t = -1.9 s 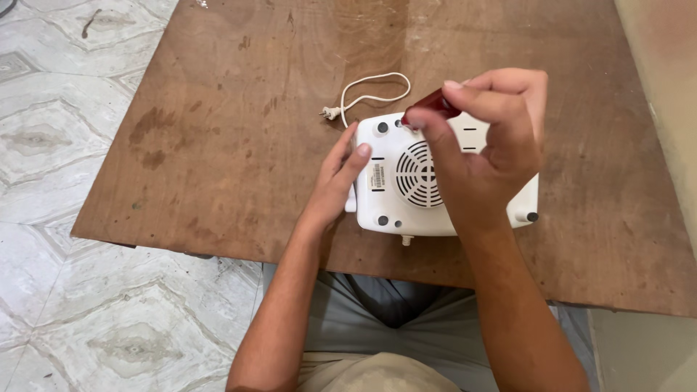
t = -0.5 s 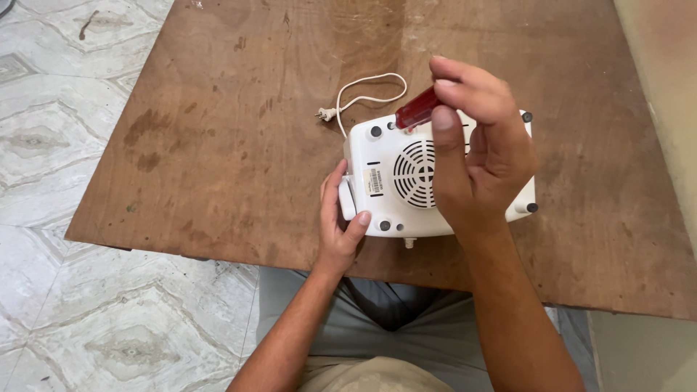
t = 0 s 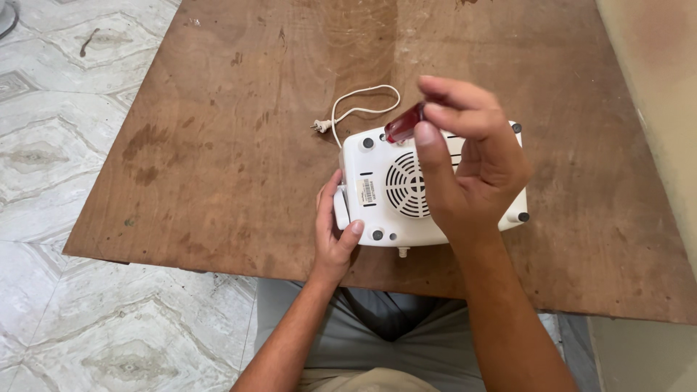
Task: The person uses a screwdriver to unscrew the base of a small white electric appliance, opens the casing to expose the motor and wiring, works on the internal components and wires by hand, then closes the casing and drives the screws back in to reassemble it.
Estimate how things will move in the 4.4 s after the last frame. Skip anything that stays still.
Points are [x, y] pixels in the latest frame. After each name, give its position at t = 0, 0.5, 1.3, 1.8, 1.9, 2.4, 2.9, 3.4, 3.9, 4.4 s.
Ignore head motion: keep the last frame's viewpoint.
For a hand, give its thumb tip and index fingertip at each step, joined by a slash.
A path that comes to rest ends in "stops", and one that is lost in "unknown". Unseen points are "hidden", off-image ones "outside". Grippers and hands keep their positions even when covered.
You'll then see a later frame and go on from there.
red-handled screwdriver: [405, 124] [431, 117] [420, 95] [419, 99] [428, 101] [424, 97] [423, 86] [438, 82] [443, 78] [461, 85]
white vented appliance base cover: [431, 182] [442, 185] [438, 172] [443, 173] [443, 175] [440, 174] [442, 171] [448, 173] [447, 172] [490, 194]
white electric appliance body: [427, 189] [438, 192] [434, 180] [438, 181] [438, 182] [436, 181] [437, 178] [444, 180] [444, 179] [484, 202]
left hand: [359, 223]/[339, 173] [366, 224]/[346, 172] [362, 212]/[344, 162] [368, 212]/[349, 162] [367, 214]/[348, 162] [363, 213]/[345, 163] [365, 211]/[346, 160] [371, 213]/[351, 161] [369, 213]/[352, 161] [373, 187]/[308, 128]
right hand: [417, 128]/[432, 113] [421, 132]/[463, 100] [444, 104]/[457, 81] [439, 110]/[447, 92] [420, 107]/[455, 84] [413, 97]/[443, 76] [431, 85]/[451, 64] [447, 87]/[474, 58] [459, 82]/[477, 50] [489, 81]/[493, 52]

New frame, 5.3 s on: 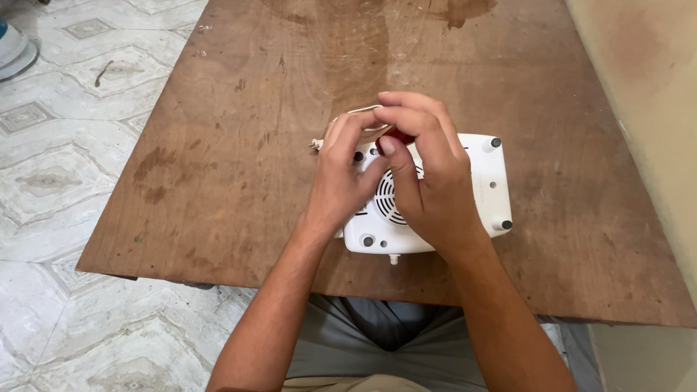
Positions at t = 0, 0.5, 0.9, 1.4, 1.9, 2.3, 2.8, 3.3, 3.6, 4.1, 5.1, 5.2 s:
red-handled screwdriver: [394, 136] [387, 133] [377, 137] [383, 141] [388, 142] [387, 144] [394, 222] [365, 223] [336, 227] [356, 220] [325, 205] [322, 202]
white vented appliance base cover: [423, 193] [423, 193] [423, 193] [423, 193] [423, 193] [423, 193] [423, 193] [423, 193] [423, 193] [423, 193] [371, 159] [369, 160]
white electric appliance body: [418, 199] [418, 199] [418, 199] [418, 199] [418, 199] [418, 199] [418, 199] [418, 199] [418, 199] [418, 199] [367, 165] [364, 166]
left hand: [387, 150]/[378, 113] [387, 144]/[374, 98] [378, 144]/[349, 115] [376, 149]/[357, 116] [374, 155]/[363, 124] [382, 156]/[372, 130] [366, 220]/[378, 194] [336, 240]/[336, 211] [318, 246]/[318, 217] [337, 237]/[336, 201] [336, 227]/[314, 164] [334, 229]/[321, 173]
right hand: [385, 136]/[383, 109] [376, 138]/[376, 109] [370, 145]/[368, 114] [369, 145]/[377, 109] [372, 145]/[385, 113] [372, 139]/[378, 117] [416, 223]/[436, 211] [380, 237]/[393, 232] [347, 244]/[359, 241] [336, 257]/[344, 221] [322, 225]/[338, 209] [325, 218]/[334, 203]

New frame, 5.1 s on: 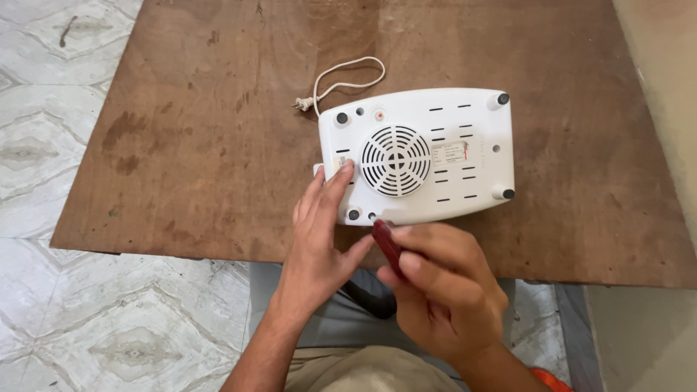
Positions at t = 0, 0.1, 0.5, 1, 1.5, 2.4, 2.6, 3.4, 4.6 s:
red-handled screwdriver: [387, 242] [385, 241] [366, 254] [370, 250] [393, 244] [410, 247] [407, 247] [409, 252] [402, 264]
white vented appliance base cover: [417, 157] [415, 159] [402, 162] [402, 162] [421, 162] [439, 163] stops
white electric appliance body: [412, 164] [410, 167] [396, 170] [396, 170] [415, 170] [433, 171] stops
left hand: [376, 240]/[352, 170] [375, 243]/[360, 180] [357, 241]/[357, 208] [355, 231]/[330, 200] [375, 234]/[382, 220] [386, 235]/[399, 221] [390, 229]/[396, 223] [386, 234]/[394, 225] [384, 237]/[387, 225]
right hand: [381, 264]/[410, 254] [388, 260]/[406, 247] [344, 289]/[380, 273] [346, 311]/[381, 284] [406, 269]/[412, 263] [410, 273]/[438, 268] [410, 280]/[436, 270] [412, 285]/[437, 269] [400, 286]/[430, 281]

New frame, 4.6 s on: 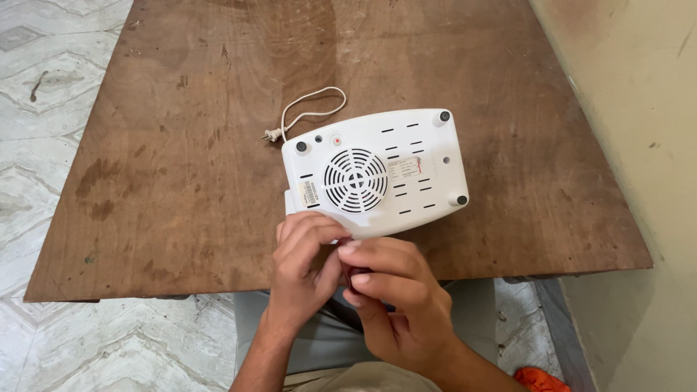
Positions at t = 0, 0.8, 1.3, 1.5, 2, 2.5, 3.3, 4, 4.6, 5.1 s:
red-handled screwdriver: [353, 270] [366, 255] [374, 252] [372, 250] [345, 245] [321, 251] [319, 244] [342, 279] [334, 264] [318, 252]
white vented appliance base cover: [376, 174] [353, 179] [353, 176] [355, 173] [355, 173] [346, 177] [349, 176] [349, 177] [338, 180] [338, 180]
white electric appliance body: [371, 182] [353, 185] [354, 183] [356, 181] [356, 180] [349, 183] stops
left hand: [341, 249]/[341, 237] [320, 249]/[310, 227] [311, 242]/[308, 228] [314, 240]/[311, 227] [319, 240]/[312, 225] [315, 248]/[307, 224] [336, 236]/[315, 207] [333, 244]/[313, 215] [339, 242]/[302, 226] [326, 246]/[302, 223]
right hand: [348, 290]/[366, 279] [391, 274]/[434, 257] [395, 272]/[439, 260] [392, 269]/[433, 260] [354, 260]/[373, 248] [320, 281]/[329, 265] [302, 290]/[315, 267] [312, 278]/[321, 259] [312, 279]/[332, 254] [316, 273]/[315, 256]

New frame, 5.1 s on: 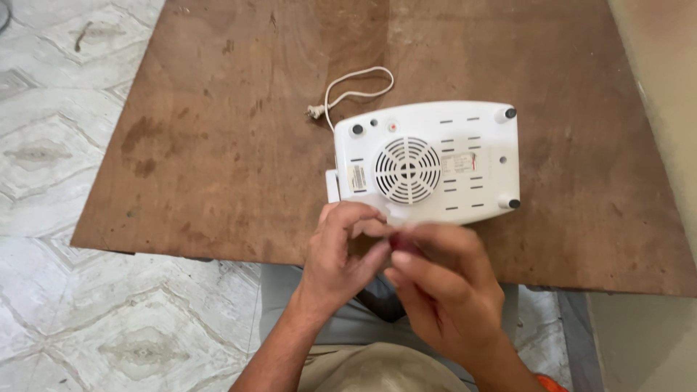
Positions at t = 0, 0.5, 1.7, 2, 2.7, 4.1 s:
red-handled screwdriver: [401, 243] [472, 110] [468, 96] [434, 62] [393, 53] [387, 90]
white vented appliance base cover: [429, 167] [431, 124] [427, 118] [426, 126] [421, 126] [426, 133]
white electric appliance body: [424, 174] [424, 142] [420, 125] [420, 131] [416, 130] [420, 135]
left hand: [389, 234]/[373, 207] [366, 128]/[340, 82] [366, 111]/[360, 90] [367, 114]/[361, 92] [363, 113]/[356, 87] [385, 93]/[353, 70]
right hand: [391, 264]/[404, 249] [476, 127]/[555, 98] [467, 136]/[475, 61] [430, 100]/[480, 32] [376, 93]/[398, 49] [373, 101]/[390, 37]

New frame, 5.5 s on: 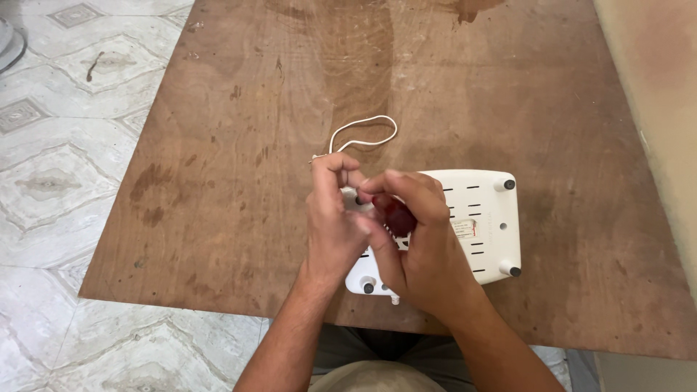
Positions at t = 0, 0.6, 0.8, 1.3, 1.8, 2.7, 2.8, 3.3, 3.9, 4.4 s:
red-handled screwdriver: [391, 211] [521, 219] [554, 227] [665, 254] outside [552, 251] [548, 250] [533, 231] [537, 253] [540, 273]
white vented appliance base cover: [431, 232] [435, 236] [435, 234] [449, 236] [466, 254] [444, 284] [436, 282] [420, 267] [434, 246] [439, 242]
left hand: [380, 198]/[352, 162] [370, 210]/[371, 193] [369, 211]/[370, 196] [382, 198]/[379, 186] [397, 215]/[394, 205] [360, 253]/[353, 241] [350, 248]/[346, 237] [338, 225]/[334, 208] [353, 200]/[352, 182] [357, 198]/[356, 183]
right hand: [363, 218]/[392, 170] [540, 228]/[627, 212] [584, 232]/[652, 225] outside outside [553, 255]/[571, 262] [549, 259]/[565, 261] [505, 259]/[511, 236] [487, 236]/[481, 221] [468, 213]/[474, 195]

